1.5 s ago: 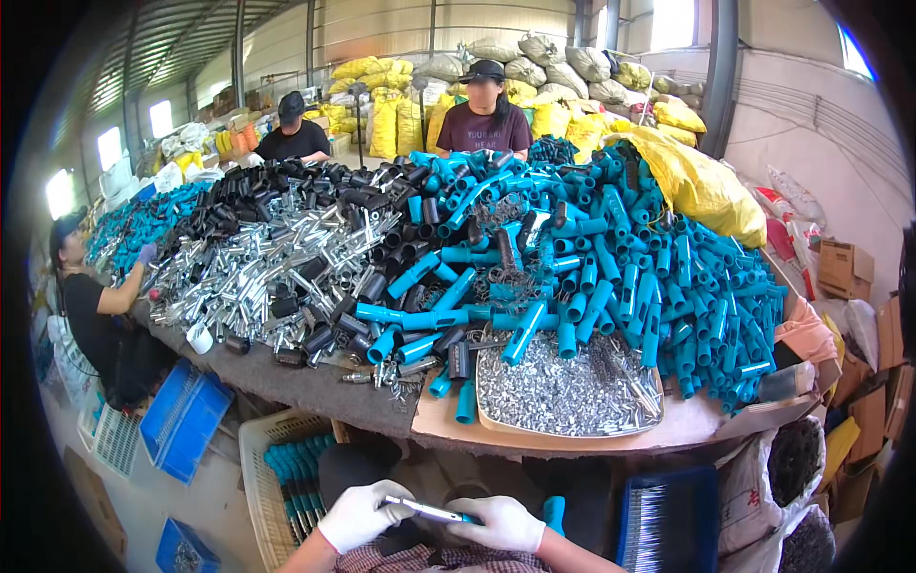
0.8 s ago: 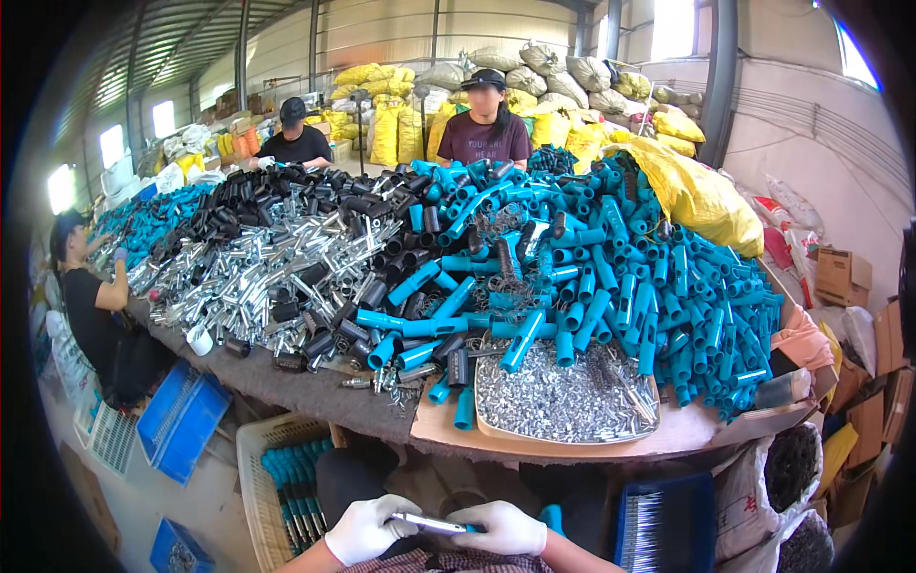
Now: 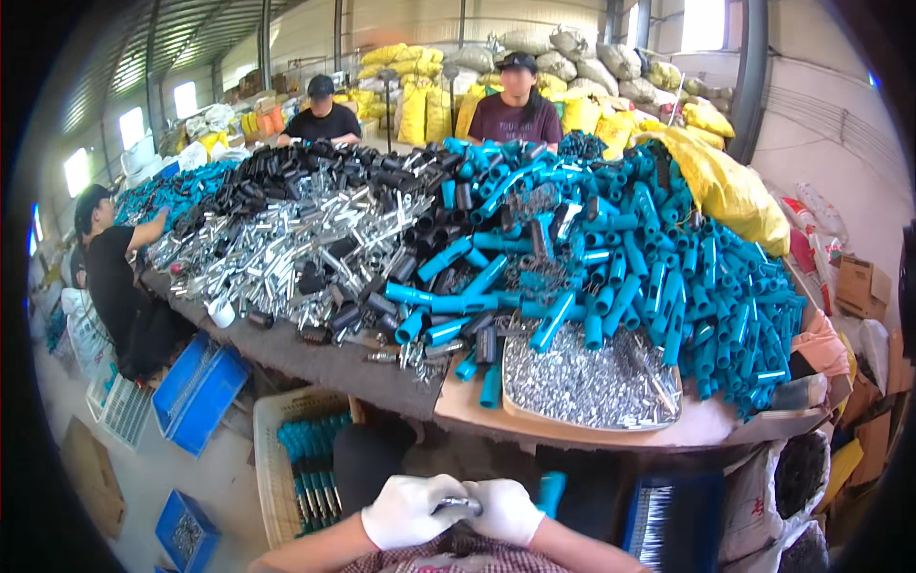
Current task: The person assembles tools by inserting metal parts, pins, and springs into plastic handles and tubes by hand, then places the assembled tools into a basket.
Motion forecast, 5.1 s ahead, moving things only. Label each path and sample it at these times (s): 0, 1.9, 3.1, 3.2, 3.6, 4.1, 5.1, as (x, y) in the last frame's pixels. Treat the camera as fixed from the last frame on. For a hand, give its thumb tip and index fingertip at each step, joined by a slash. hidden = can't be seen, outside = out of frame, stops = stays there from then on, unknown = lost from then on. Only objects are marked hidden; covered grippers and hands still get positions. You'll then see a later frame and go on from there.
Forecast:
teal and black tool with metal shaft: (458, 506) (471, 528) (519, 488) (511, 491) (461, 501) (467, 501) (478, 502)
teal plastic sleeve: (550, 494) (494, 483) (501, 493) (524, 484) (469, 486) (476, 488) (488, 492)
left hand: (466, 513)/(467, 494) (500, 528)/(512, 529) (477, 511)/(494, 452) (448, 531)/(466, 481) (454, 534)/(455, 504) (456, 519)/(452, 490) (481, 508)/(469, 490)
right hand: (457, 517)/(460, 504) (446, 527)/(440, 512) (496, 485)/(500, 478) (552, 458)/(538, 464) (477, 458)/(476, 456) (468, 442)/(463, 442) (481, 500)/(469, 500)

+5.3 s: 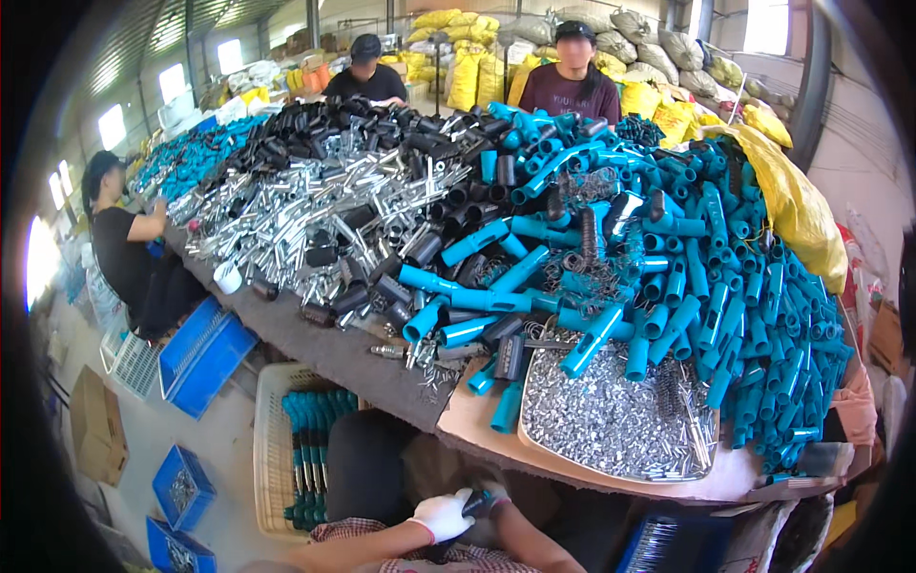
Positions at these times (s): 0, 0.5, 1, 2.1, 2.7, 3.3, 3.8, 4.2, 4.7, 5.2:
teal and black tool with metal shaft: (481, 503) (463, 510) (398, 489) (295, 500) (269, 494) hidden hidden hidden hidden hidden
teal plastic sleeve: (490, 499) (459, 494) (413, 484) (292, 488) hidden hidden hidden hidden hidden hidden
short metal cylinder: (461, 352) (461, 352) (461, 352) (461, 352) (461, 352) (451, 352) (440, 377) (430, 397) (405, 408) (424, 458)
left hand: (471, 520)/(464, 497) (469, 513)/(460, 502) (402, 512)/(406, 490) (295, 520)/(290, 513) (294, 465)/(291, 455) (427, 367)/(431, 358) (436, 351)/(437, 340) (379, 294)/(384, 284) (314, 234)/(307, 235) (366, 435)/(368, 409)
right hand: (462, 493)/(452, 492) (461, 476)/(462, 472) (517, 482)/(509, 473) (525, 524)/(520, 516) (491, 511)/(476, 505) (478, 485)/(456, 476) (463, 392)/(426, 391) (457, 403)/(429, 393) (415, 416)/(405, 408) (422, 472)/(411, 455)

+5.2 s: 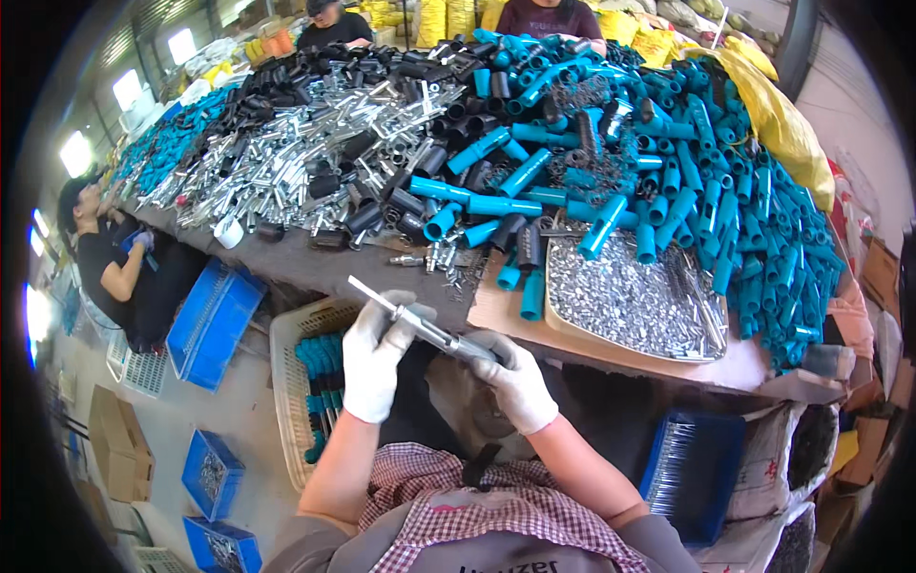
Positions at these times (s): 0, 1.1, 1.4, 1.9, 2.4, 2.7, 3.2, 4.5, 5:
short metal cylinder: (474, 350) (498, 402) (509, 383) (484, 349) (502, 396) (510, 383) (529, 438) (541, 430) (552, 406)
long metal shaft: (405, 314) (408, 329) (395, 361) (436, 319) (439, 360) (465, 366) (487, 438) (498, 436) (516, 429)
dark coil spring: hidden hidden (455, 294) (497, 302) stops
left hand: (420, 325)/(417, 303) (460, 273)/(451, 281) (456, 320)/(448, 315) (456, 336)/(455, 321) (395, 320)/(404, 295) (455, 366)/(462, 339) (494, 450)/(503, 432) (506, 448)/(508, 426) (522, 450)/(518, 410)
right hand: (473, 364)/(458, 351) (506, 379)/(480, 381) (514, 352)/(490, 350) (499, 342)/(478, 341) (510, 393)/(488, 377) (526, 388)/(497, 371) (532, 442)/(518, 426) (677, 432)/(679, 428) (586, 439)/(575, 422)

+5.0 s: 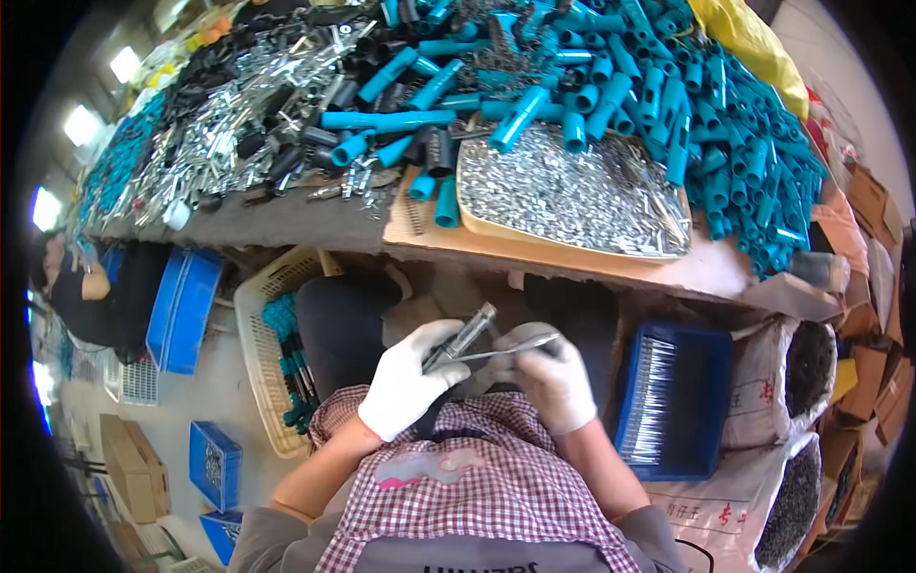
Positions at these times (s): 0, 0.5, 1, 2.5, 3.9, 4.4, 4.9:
short metal cylinder: (479, 319) (396, 286) (394, 280) (415, 324) (427, 320) (408, 324) (382, 311)
long metal shaft: (448, 351) (375, 322) (373, 315) (368, 342) (380, 341) (365, 348) (344, 339)
thin metal rod with thick end: (508, 348) (431, 356) (427, 343) (462, 303) hidden hidden hidden
slotted teal plastic tube: (447, 203) (447, 203) (447, 203) (447, 203) (447, 203) (425, 185) (476, 327)
left hand: (457, 375)/(449, 330) (382, 346)/(380, 307) (375, 328)/(378, 297) (388, 359)/(385, 323) (398, 355)/(395, 327) (386, 356)/(381, 329) (362, 349)/(359, 322)
right hand: (526, 355)/(515, 338) (435, 364)/(427, 348) (428, 352)/(425, 342) (459, 321)/(462, 299) (453, 273)/(441, 261) (447, 182)/(451, 181) (500, 273)/(489, 274)

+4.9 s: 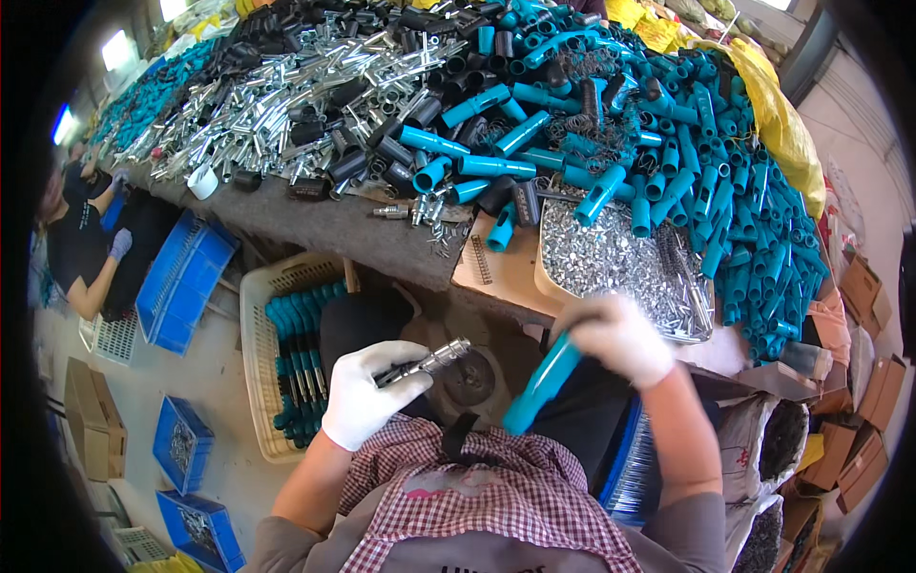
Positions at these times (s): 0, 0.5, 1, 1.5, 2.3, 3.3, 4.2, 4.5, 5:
short metal cylinder: (451, 351) (466, 366) hidden hidden hidden hidden hidden hidden hidden
long metal shaft: (405, 371) (418, 377) (442, 404) (453, 435) hidden hidden hidden hidden hidden
slotted teal plastic tube: (544, 382) (519, 396) (498, 407) (499, 434) (516, 419) (486, 407) (520, 404) (515, 397) (524, 393)
left hand: (424, 385)/(423, 356) (434, 397)/(435, 367) (463, 435)/(470, 388) (483, 460)/(493, 415) (498, 444)/(514, 403) (490, 428)/(494, 389) (496, 429)/(512, 388) (495, 424)/(507, 380) (501, 416)/(523, 353)
right hand: (575, 339)/(558, 335) (531, 406)/(509, 384) (512, 416)/(502, 385) (516, 434)/(502, 405) (666, 324)/(666, 317) (516, 417)/(520, 408) (609, 278)/(618, 269) (616, 262)/(616, 260) (537, 374)/(539, 368)

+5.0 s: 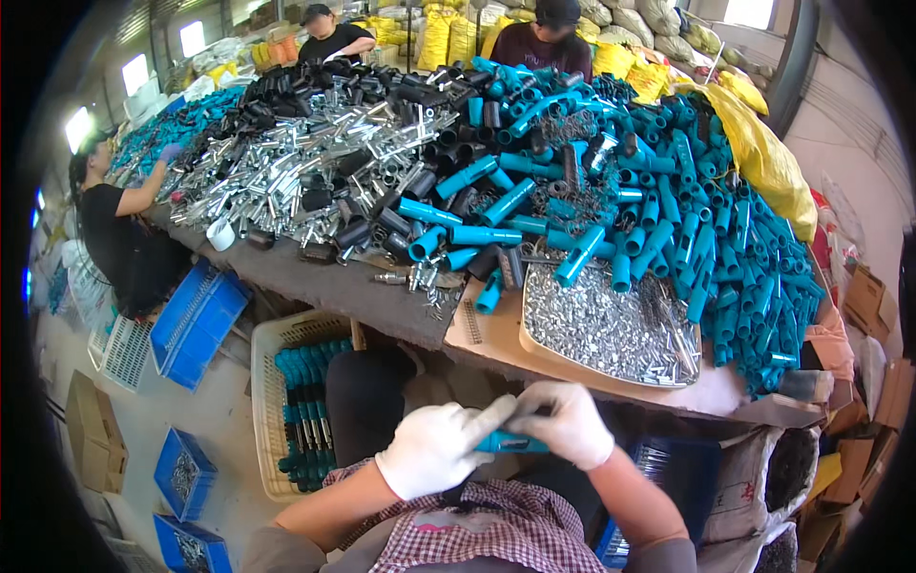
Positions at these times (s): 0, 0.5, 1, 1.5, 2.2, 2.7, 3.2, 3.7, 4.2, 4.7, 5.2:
slotted teal plastic tube: (505, 440) (494, 444) (494, 453) (472, 441) (511, 417) (487, 409) (490, 414) (489, 408) (492, 398) (490, 410) (491, 418)
small metal pin: hidden hidden hidden hidden hidden (622, 324) (578, 390) (533, 423) hidden hidden hidden
left hand: (485, 461)/(502, 404) (481, 459)/(503, 403) (480, 468)/(494, 416) (486, 462)/(482, 406) (478, 446)/(494, 409) (457, 438)/(462, 387) (462, 444)/(466, 397) (464, 442)/(468, 402) (467, 422)/(476, 392) (470, 434)/(475, 405) (478, 437)/(485, 406)
right hand: (517, 422)/(519, 418) (504, 449)/(503, 429) (495, 469)/(500, 435) (497, 449)/(486, 422) (597, 330)/(603, 328) (621, 328)/(623, 320) (584, 395)/(588, 387) (536, 428)/(543, 421) (491, 428)/(498, 418) (490, 431)/(496, 413) (494, 425)/(505, 389)

